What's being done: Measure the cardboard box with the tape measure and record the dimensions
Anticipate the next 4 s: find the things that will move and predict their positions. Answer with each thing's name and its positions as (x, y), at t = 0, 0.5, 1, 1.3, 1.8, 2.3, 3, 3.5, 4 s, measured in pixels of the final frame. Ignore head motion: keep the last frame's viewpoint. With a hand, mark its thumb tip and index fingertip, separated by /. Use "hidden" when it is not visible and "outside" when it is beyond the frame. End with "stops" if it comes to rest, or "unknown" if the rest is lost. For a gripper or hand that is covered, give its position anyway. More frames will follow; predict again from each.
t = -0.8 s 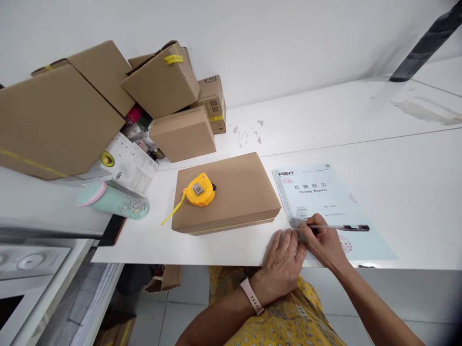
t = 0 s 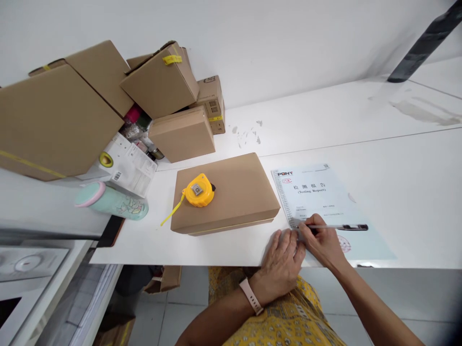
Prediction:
yellow tape measure: (199, 191) (199, 191) (199, 191) (199, 191) (199, 191) (199, 191) (199, 191) (199, 191) (220, 219)
black and clear pen: (333, 227) (335, 227) (335, 227) (334, 227) (337, 227) (334, 227) (334, 227) (315, 232) hidden
left hand: (301, 263)/(302, 241) (301, 263)/(302, 242) (301, 262)/(301, 241) (300, 262)/(301, 242) (299, 262)/(301, 242) (300, 262)/(301, 242) (299, 261)/(301, 242) (232, 231)/(229, 217) (215, 221)/(215, 201)
right hand: (298, 222)/(307, 231) (300, 221)/(307, 230) (301, 221)/(308, 230) (301, 222)/(308, 230) (301, 222)/(308, 230) (300, 222)/(307, 230) (300, 222)/(307, 230) (317, 220)/(305, 206) (302, 222)/(294, 211)

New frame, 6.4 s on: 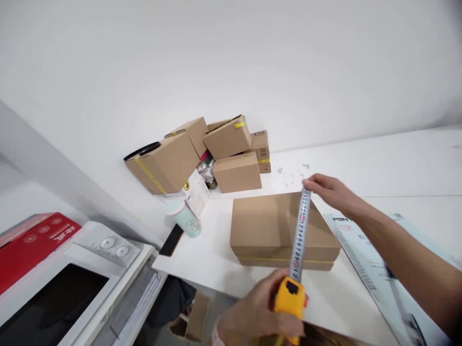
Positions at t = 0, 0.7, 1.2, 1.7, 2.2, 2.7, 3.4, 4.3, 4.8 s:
yellow tape measure: (289, 303) (316, 296) (313, 293) (230, 271) (236, 257) (316, 300) (332, 310) (331, 306) (270, 303)
flat cardboard box with yellow tape stripe: (282, 231) (282, 231) (282, 231) (280, 230) (294, 230) (287, 216) (284, 214) (284, 213) (279, 226)
left hand: (302, 329)/(295, 278) (313, 292)/(316, 274) (314, 291)/(318, 279) (232, 270)/(224, 252) (249, 263)/(237, 231) (340, 324)/(323, 283) (366, 345)/(334, 292) outside/(330, 284) (285, 333)/(268, 269)

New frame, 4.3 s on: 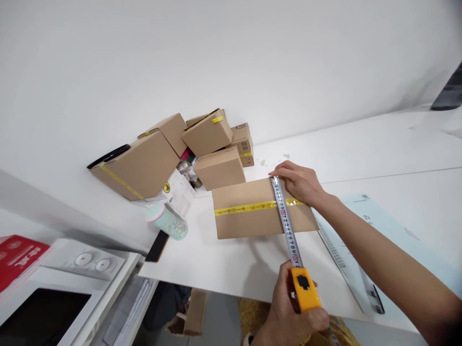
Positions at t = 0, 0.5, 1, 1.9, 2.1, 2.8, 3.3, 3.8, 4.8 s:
yellow tape measure: (305, 292) (246, 301) (284, 331) (240, 210) stops
flat cardboard box with yellow tape stripe: (263, 208) (258, 221) (255, 216) stops
black and clear pen: (371, 289) (371, 289) (371, 289) (368, 272) (378, 242) (407, 282) (393, 275) stops
left hand: (331, 327)/(304, 271) (253, 333)/(245, 267) outside/(281, 289) (245, 216)/(242, 199) (312, 274)/(317, 259) (352, 315)/(359, 294) stops
right hand: (285, 173)/(269, 174) (282, 227)/(277, 221) (354, 225)/(335, 218) (360, 254)/(351, 244) (383, 246)/(371, 239) (340, 259)/(347, 268) (339, 257)/(356, 276) stops

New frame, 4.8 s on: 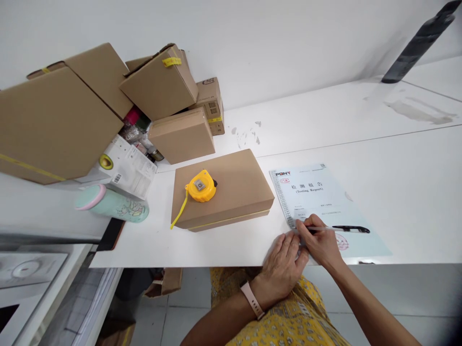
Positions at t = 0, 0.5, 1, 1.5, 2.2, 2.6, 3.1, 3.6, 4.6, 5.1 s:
black and clear pen: (334, 228) (333, 227) (335, 227) (333, 227) (336, 228) (334, 228) (337, 227) (338, 227) (336, 227) (313, 229)
left hand: (300, 259)/(304, 246) (300, 260)/(303, 247) (300, 259)/(304, 246) (301, 260)/(304, 247) (299, 260)/(304, 246) (300, 260)/(304, 246) (301, 260)/(305, 247) (300, 260)/(304, 246) (299, 261)/(304, 247) (290, 258)/(294, 243)
right hand: (295, 219)/(307, 233) (295, 219)/(306, 233) (296, 219)/(307, 232) (297, 220)/(307, 233) (299, 221)/(308, 232) (299, 220)/(308, 233) (300, 220)/(308, 232) (300, 220)/(308, 231) (300, 221)/(309, 232) (313, 220)/(302, 208)

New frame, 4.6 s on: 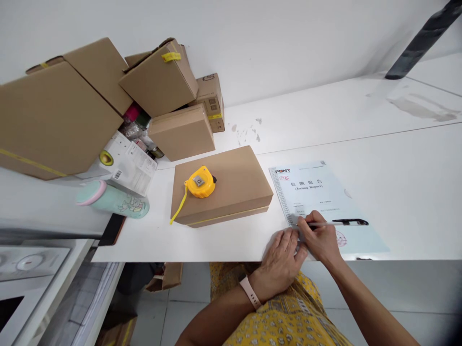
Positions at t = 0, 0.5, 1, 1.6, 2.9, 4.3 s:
yellow tape measure: (201, 183) (201, 183) (210, 188) (214, 248) (156, 190) (198, 237)
black and clear pen: (334, 223) (313, 226) (316, 240) stops
left hand: (298, 256)/(303, 243) (287, 253)/(292, 238) (220, 197)/(208, 183) (215, 261)/(200, 219) (143, 186)/(148, 187) (190, 260)/(204, 221)
right hand: (298, 217)/(307, 228) (312, 216)/(301, 205) (309, 222)/(301, 211) (267, 238)/(260, 240) (251, 172)/(253, 170) (251, 142)/(250, 142)

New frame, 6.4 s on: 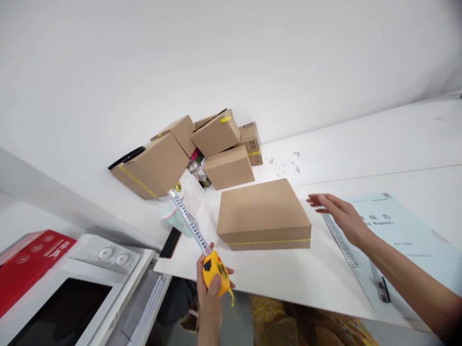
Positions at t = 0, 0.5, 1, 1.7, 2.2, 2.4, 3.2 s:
yellow tape measure: (216, 273) (203, 252) (266, 290) (281, 292) (285, 291) (285, 290) (241, 295)
flat cardboard box with yellow tape stripe: (263, 215) (269, 229) (263, 205) (262, 207) (262, 208) (263, 207) (258, 221)
left hand: (220, 269)/(212, 251) (200, 254)/(205, 233) (270, 302)/(264, 253) (284, 291)/(286, 271) (290, 291)/(287, 271) (291, 291)/(286, 269) (235, 307)/(241, 269)
right hand: (317, 193)/(307, 197) (305, 212)/(304, 197) (279, 177)/(279, 178) (279, 181)/(261, 176) (279, 181)/(262, 180) (280, 181)/(262, 180) (280, 222)/(271, 212)

